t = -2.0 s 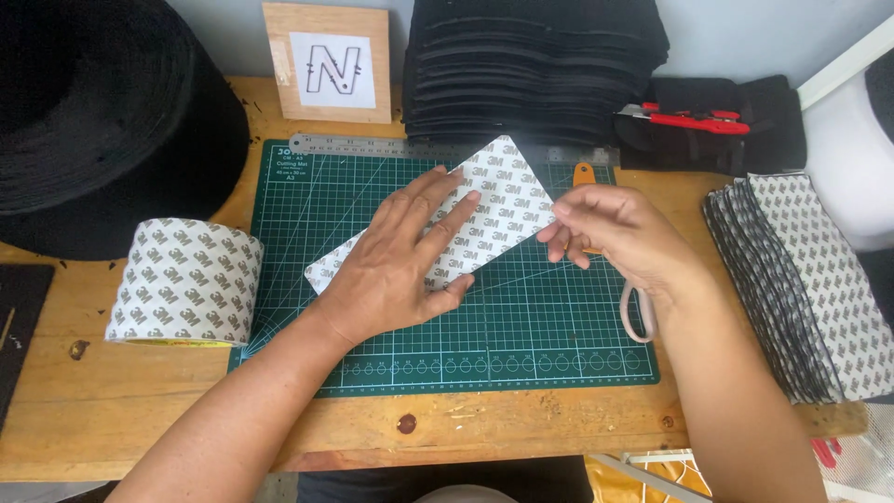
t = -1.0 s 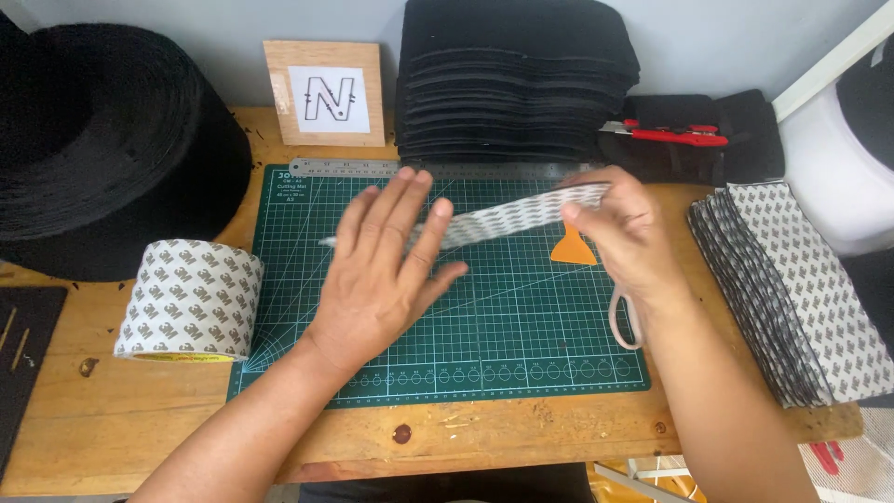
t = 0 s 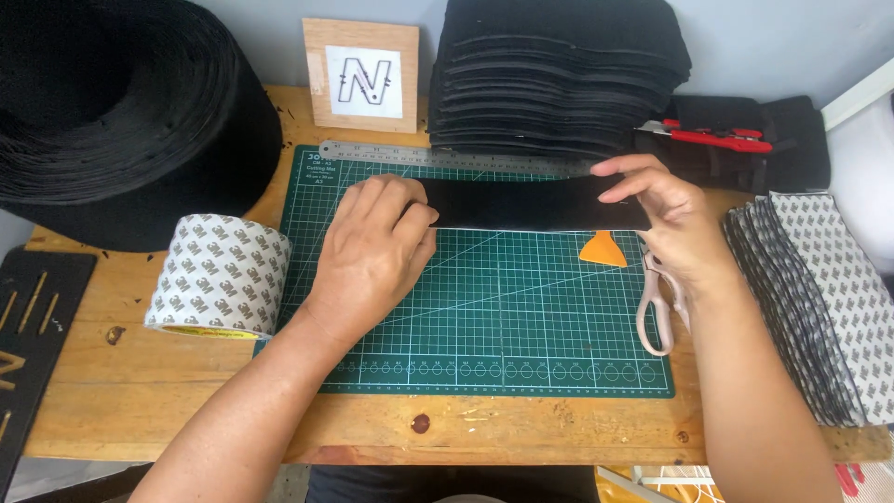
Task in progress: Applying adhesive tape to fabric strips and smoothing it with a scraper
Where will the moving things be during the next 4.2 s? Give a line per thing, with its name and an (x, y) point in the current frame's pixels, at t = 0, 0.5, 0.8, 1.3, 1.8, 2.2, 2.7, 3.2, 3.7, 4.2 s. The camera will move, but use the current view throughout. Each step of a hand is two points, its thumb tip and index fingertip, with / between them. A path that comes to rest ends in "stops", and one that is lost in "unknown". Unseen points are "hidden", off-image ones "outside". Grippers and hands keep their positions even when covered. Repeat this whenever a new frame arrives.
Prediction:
black fabric strip with white 3M tape backing: (506, 204) (487, 250) (489, 250) (479, 251) (476, 250) (476, 251) (467, 249) (472, 239) (490, 217) (515, 202)
orange plastic scraper: (602, 238) (602, 238) (611, 213) (613, 199) stops
left hand: (432, 204)/(426, 213) (430, 299)/(439, 254) (442, 283)/(447, 258) (438, 270)/(437, 248) (448, 275)/(451, 251) (451, 272)/(456, 242) (459, 275)/(462, 242) (460, 255)/(449, 191) (387, 209)/(347, 149) (408, 199)/(405, 174)
right hand: (604, 210)/(604, 201) (603, 215)/(623, 202) (600, 224)/(611, 202) (582, 266)/(575, 261) (584, 265)/(579, 268) (651, 211)/(647, 202) (590, 241)/(577, 226) (563, 240)/(565, 222) (585, 212)/(592, 178) (617, 180)/(626, 166)

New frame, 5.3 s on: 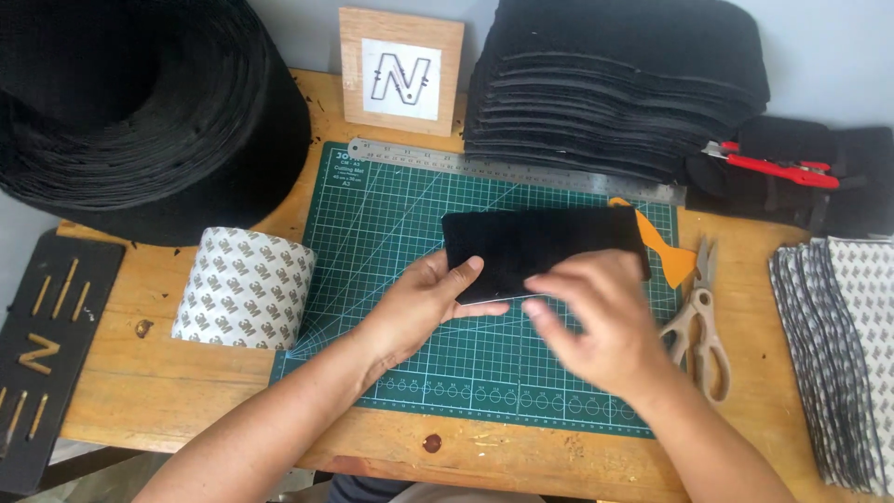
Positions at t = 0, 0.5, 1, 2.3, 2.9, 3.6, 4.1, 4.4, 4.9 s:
black fabric strip with white 3M tape backing: (545, 250) (544, 254) (545, 252) (534, 225) (526, 227) (523, 237) (524, 241) (531, 250) (534, 248)
left hand: (480, 261)/(501, 264) (477, 272)/(491, 262) (484, 271)/(501, 250) (426, 225)/(421, 198) (409, 221)/(408, 210) (413, 216)/(407, 188) (404, 215)/(406, 198) (424, 221)/(422, 202) (424, 224)/(421, 205)
right hand: (535, 302)/(530, 286) (505, 309)/(499, 303) (504, 346)/(509, 348) (656, 229)/(677, 205) (653, 248)/(661, 235) (668, 234)/(668, 220) (659, 227)/(663, 205) (652, 225)/(654, 206) (645, 230)/(644, 213)

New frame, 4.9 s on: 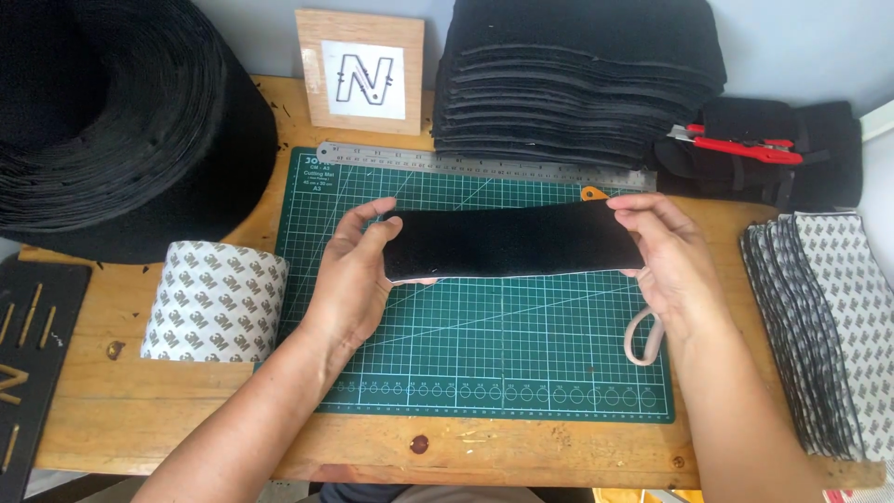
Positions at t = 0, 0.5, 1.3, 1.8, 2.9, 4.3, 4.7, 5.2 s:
black fabric strip with white 3M tape backing: (508, 240) (504, 240) (518, 265) (501, 273) (491, 275) stops
orange plastic scraper: (595, 196) (595, 196) (595, 196) (619, 220) (514, 318) (491, 258) (487, 257) (480, 256)
left hand: (396, 222)/(393, 204) (392, 218)/(389, 201) (423, 256)/(451, 248) (491, 334)/(492, 303) (522, 391)/(512, 301) stops
right hand: (617, 215)/(615, 198) (623, 213)/(617, 197) (621, 233)/(640, 211) (619, 241)/(632, 231) (567, 350)/(519, 316) (551, 322)/(516, 279) (544, 320)/(514, 276) (547, 315)/(511, 268)

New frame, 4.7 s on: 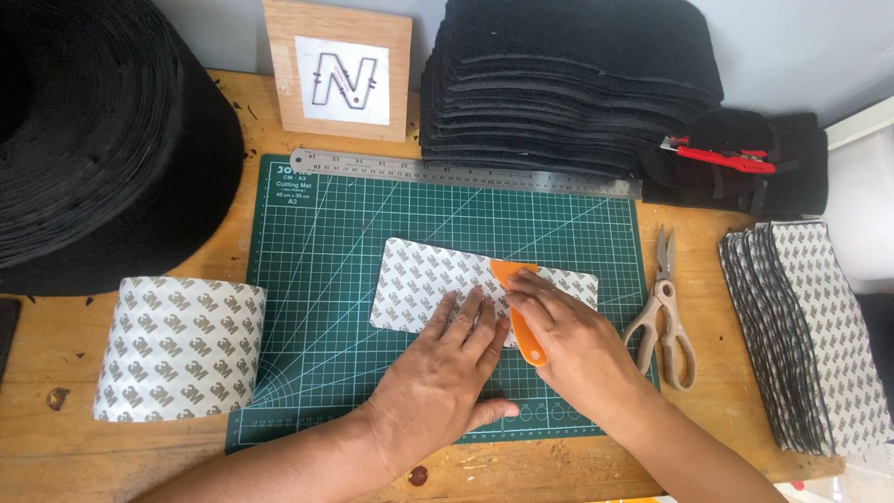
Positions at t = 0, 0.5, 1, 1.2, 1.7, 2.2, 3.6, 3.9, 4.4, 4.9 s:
orange plastic scraper: (521, 312) (519, 305) (505, 325) (501, 320) (499, 316) (496, 307) (526, 319) (526, 311) (541, 299) (563, 311)
left hand: (520, 414)/(506, 315) (519, 413)/(502, 321) (517, 409)/(498, 319) (517, 413)/(497, 316) (511, 396)/(476, 318) (510, 394)/(478, 316) (515, 393)/(475, 325) stops
right hand: (540, 337)/(510, 294) (542, 331)/(507, 286) (526, 335)/(492, 305) (521, 337)/(490, 300) (523, 342)/(486, 297) (522, 325)/(484, 288) (553, 340)/(517, 299) (551, 334)/(518, 292) (557, 324)/(530, 282) (592, 343)/(555, 291)

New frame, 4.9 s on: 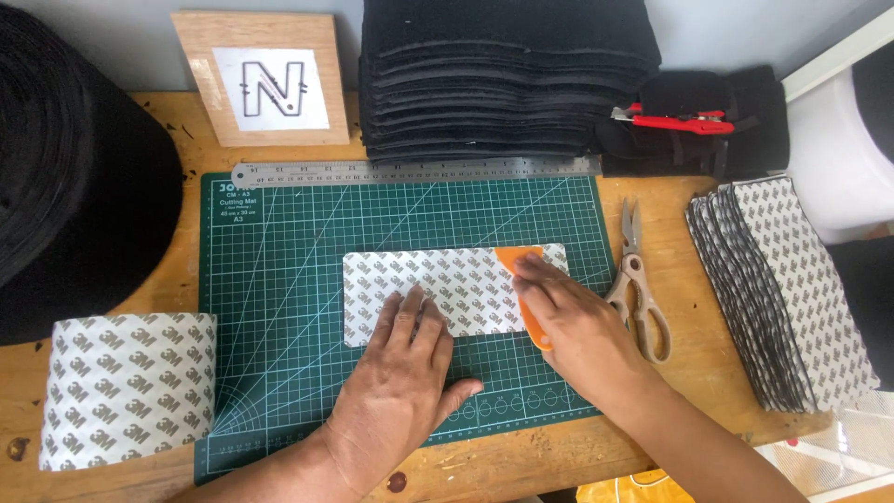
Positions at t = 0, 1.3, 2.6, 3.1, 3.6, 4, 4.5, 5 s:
black fabric strip with white 3M tape backing: (457, 292) (460, 281) (456, 280) (427, 290) (426, 303) (431, 303) stops
orange plastic scraper: (529, 298) (467, 315) (414, 259) (540, 246) (520, 294) (506, 339) (520, 298) (535, 334)
left hand: (488, 387)/(438, 321) (462, 369)/(403, 312) (458, 391)/(401, 319) (393, 348)/(423, 304) (461, 357)/(409, 300) (477, 382)/(421, 299) (476, 385)/(421, 303) (477, 390)/(416, 302)
right hand: (562, 326)/(518, 278) (495, 332)/(443, 301) (407, 272)/(384, 253) (521, 250)/(516, 233) (522, 309)/(503, 274) (537, 358)/(487, 321) (540, 335)/(510, 284) (572, 361)/(525, 313)

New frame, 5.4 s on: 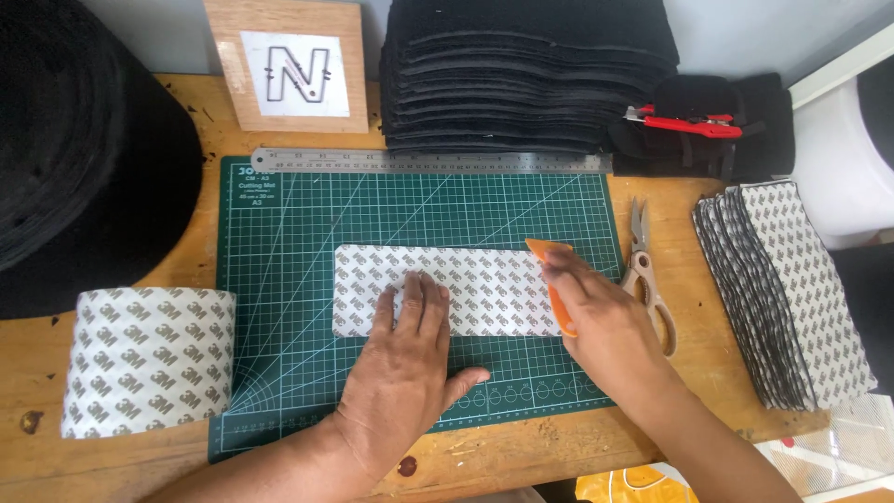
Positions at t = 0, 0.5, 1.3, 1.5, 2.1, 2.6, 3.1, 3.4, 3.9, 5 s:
black fabric strip with white 3M tape backing: (451, 291) (447, 290) (447, 296) (446, 296) (457, 296) (475, 280) (529, 251) (567, 268) (599, 278) (837, 296)
orange plastic scraper: (556, 288) (473, 300) (412, 280) (389, 261) (512, 200) stops
left hand: (491, 377)/(438, 284) (486, 389)/(441, 294) (483, 397)/(417, 309) (477, 392)/(421, 303) (473, 343)/(461, 317) (468, 290)/(458, 286) (423, 281)/(413, 259) (458, 280)/(453, 265) (477, 278)/(488, 256) (751, 213)/(794, 198)
right hand: (578, 331)/(550, 270) (493, 322)/(455, 289) (429, 298)/(389, 290) (408, 276)/(362, 275) (580, 239)/(525, 189) (611, 246)/(602, 228) (662, 240)/(669, 221) (687, 280)/(689, 261) (717, 315)/(722, 304) outside/(893, 403)

